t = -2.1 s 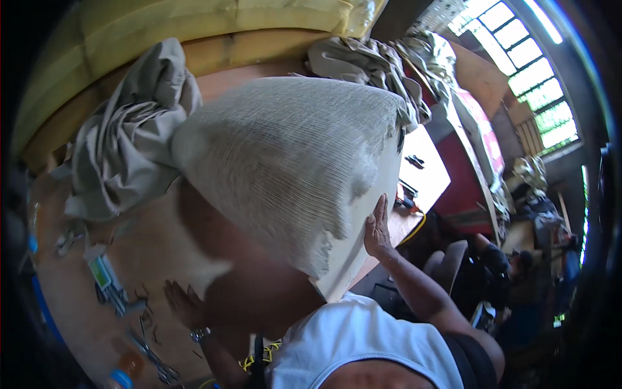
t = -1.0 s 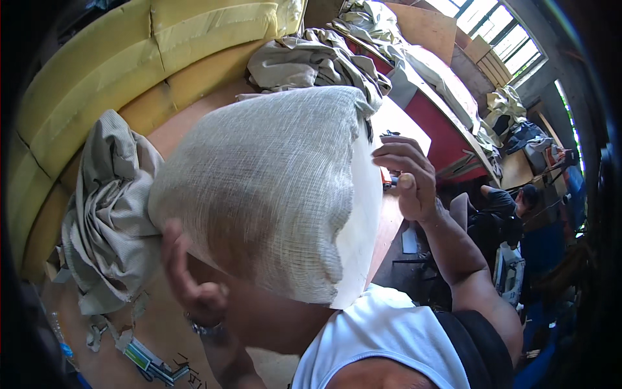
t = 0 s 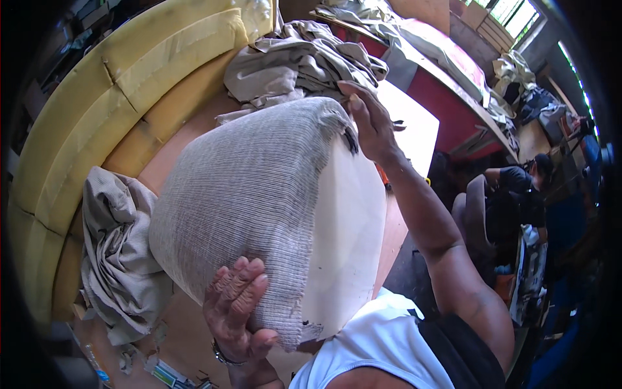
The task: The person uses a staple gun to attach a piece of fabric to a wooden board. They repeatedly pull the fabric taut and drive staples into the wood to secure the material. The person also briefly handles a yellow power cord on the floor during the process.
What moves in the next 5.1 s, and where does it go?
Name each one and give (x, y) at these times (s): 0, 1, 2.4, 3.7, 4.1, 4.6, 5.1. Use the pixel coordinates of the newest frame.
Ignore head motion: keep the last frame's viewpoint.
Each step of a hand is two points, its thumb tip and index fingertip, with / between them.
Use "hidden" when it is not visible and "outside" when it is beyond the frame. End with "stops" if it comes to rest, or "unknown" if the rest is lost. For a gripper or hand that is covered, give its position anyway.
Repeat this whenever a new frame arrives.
fabric-covered wooden seat board: (272, 219) (327, 196) (330, 196) (334, 210) (334, 209) (335, 208) (318, 212)
orange pneumatic staple gun: (383, 176) hidden (380, 182) (364, 118) (358, 120) (365, 162) (358, 132)
left hand: (278, 337)/(264, 278) (283, 182)/(234, 170) (286, 107)/(265, 111) (316, 151)/(274, 101) (317, 150)/(274, 105) (265, 99)/(249, 108) (277, 123)/(259, 121)
right hand: (359, 102)/(350, 88) (282, 103)/(263, 116) (397, 196)/(394, 180) (401, 120)/(385, 138) (387, 126)/(386, 144) (400, 166)/(397, 179) (414, 140)/(395, 150)

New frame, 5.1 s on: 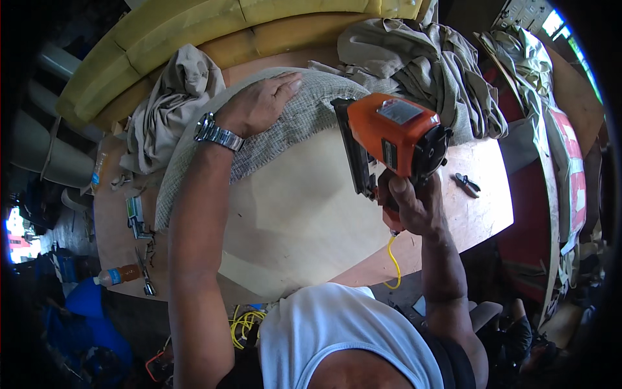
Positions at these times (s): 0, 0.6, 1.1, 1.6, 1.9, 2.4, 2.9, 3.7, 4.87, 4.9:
fabric-covered wooden seat board: (287, 180) (290, 179) (304, 182) (275, 179) (275, 179) (275, 179) (275, 179) (275, 179) (288, 196) (288, 195)
orange pneumatic staple gun: (389, 144) (373, 138) (421, 234) (427, 253) (289, 291) (189, 264) (208, 248) (207, 261) (414, 241) (415, 239)
left hand: (294, 84)/(294, 77) (293, 81)/(287, 88) (307, 117)/(291, 77) (370, 276)/(364, 233) (272, 305)/(241, 271) (207, 280)/(221, 279) (227, 268)/(236, 269) (217, 271)/(218, 264) (242, 256)/(243, 243) (241, 256)/(243, 245)
right hand: (394, 181)/(387, 180) (372, 172)/(374, 163) (409, 244)/(411, 246) (433, 273)/(413, 246) (286, 351)/(268, 305) (175, 274)/(186, 278) (195, 256)/(205, 260) (189, 276)/(199, 280) (404, 259)/(425, 241) (406, 256)/(426, 240)

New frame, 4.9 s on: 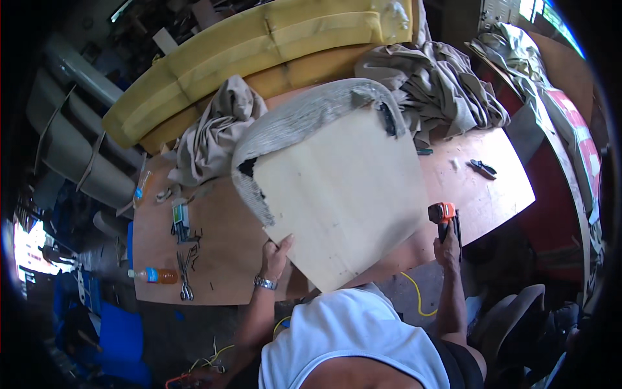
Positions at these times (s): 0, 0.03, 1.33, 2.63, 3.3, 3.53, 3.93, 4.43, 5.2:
fabric-covered wooden seat board: (330, 180) (330, 179) (300, 166) (299, 150) (315, 159) (316, 164) (308, 153) (316, 163) (330, 170)
left hand: (290, 237)/(290, 230) (290, 237)/(290, 232) (229, 173)/(247, 148) (258, 183)/(251, 156) (248, 133)/(253, 139) (250, 136)/(253, 140) (265, 129)/(276, 119) (262, 142)/(271, 122) (264, 151)/(261, 128)
right hand: (438, 238)/(454, 218) (440, 237)/(455, 219) (257, 161)/(269, 169) (276, 174)/(275, 166) (280, 188)/(285, 173) (280, 187)/(285, 175) (267, 174)/(270, 170) (266, 153)/(278, 174) (285, 168)/(284, 177)

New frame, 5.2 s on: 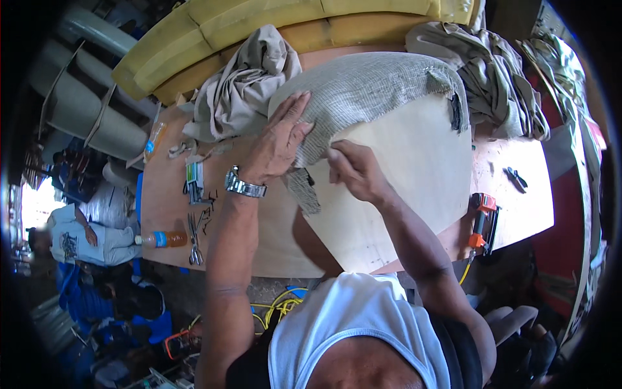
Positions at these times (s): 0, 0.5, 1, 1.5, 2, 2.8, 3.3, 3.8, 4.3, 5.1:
fabric-covered wooden seat board: (379, 156) (383, 156) (359, 157) (342, 145) (344, 150) (382, 146) (382, 149) (359, 140) (350, 146) (372, 150)
orange pneumatic staple gun: (483, 221) (483, 211) (496, 222) (384, 164) (355, 161) (425, 203) (424, 205) (405, 149) (373, 135) (412, 182)
left hand: (309, 126)/(306, 96) (304, 130)/(301, 99) (316, 127)/(315, 97) (323, 139)/(316, 99) (326, 154)/(309, 100) (313, 122)/(346, 125) (336, 129)/(351, 144) (343, 135)/(363, 152) (356, 144)/(362, 159) (354, 166)/(362, 169)
right hand: (333, 149)/(328, 158) (468, 218)/(485, 215) (486, 209)/(487, 207) (388, 208)/(392, 194) (364, 210)/(374, 184) (415, 235)/(420, 229) (415, 233)/(422, 230) (405, 200)/(405, 183) (379, 175)/(396, 166) (409, 215)/(418, 212)

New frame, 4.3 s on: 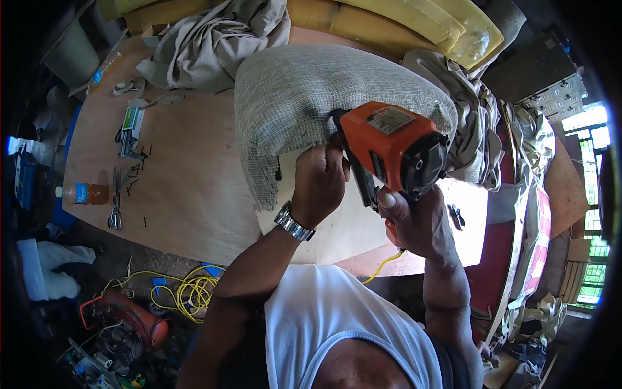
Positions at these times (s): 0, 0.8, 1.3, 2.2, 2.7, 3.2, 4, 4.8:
fabric-covered wooden seat board: (335, 146) (361, 161) (343, 157) (344, 161) (334, 153) (344, 159) (332, 163) (332, 160)
orange pneumatic staple gun: (387, 154) (389, 204) (359, 210) (384, 171) (371, 160) (364, 179) (374, 170) (363, 168)
left hand: (342, 146)/(339, 164) (339, 173)/(340, 175) (309, 61)/(305, 59) (323, 118)/(331, 76) (325, 133)/(324, 68) (291, 67)/(302, 61) (318, 121)/(313, 72) (299, 143)/(308, 71)
right hand: (373, 196)/(382, 187) (378, 239)/(381, 234) (350, 241)/(359, 237) (366, 210)/(368, 199) (347, 196)/(355, 185) (343, 213)/(353, 201) (351, 210)/(360, 194) (340, 208)/(352, 197)

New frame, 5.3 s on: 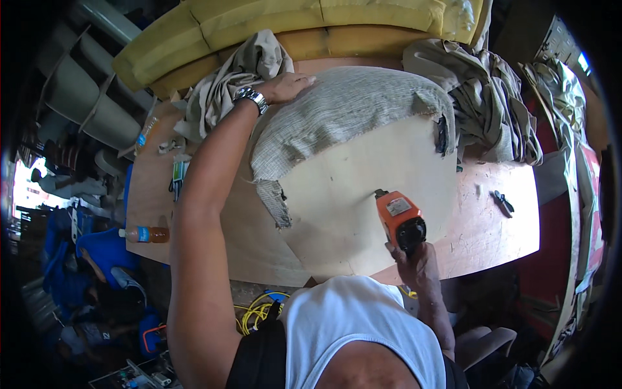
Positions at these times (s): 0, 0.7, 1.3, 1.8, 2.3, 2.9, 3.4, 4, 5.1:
fabric-covered wooden seat board: (355, 170) (359, 170) (342, 166) (345, 170) (342, 174) (333, 172) (330, 176) stops
orange pneumatic staple gun: (400, 222) (403, 203) (384, 151) (377, 154) (386, 154) (374, 150) (366, 158) (414, 208) (411, 217)
left hand: (313, 81)/(314, 82) (334, 120)/(343, 92) (336, 129)/(348, 92) (317, 107)/(326, 82) (328, 117)/(328, 90) (322, 160)/(324, 89) (242, 77)/(301, 76) (278, 140)/(277, 121) (270, 149)/(274, 120)
right hand: (391, 249)/(393, 245) (392, 235)/(399, 233) (368, 181)/(377, 179) (361, 183)/(371, 178) (369, 188)/(375, 181) (357, 184)/(367, 177) (353, 187)/(366, 187) (405, 224)/(413, 234) (399, 234)/(412, 241)

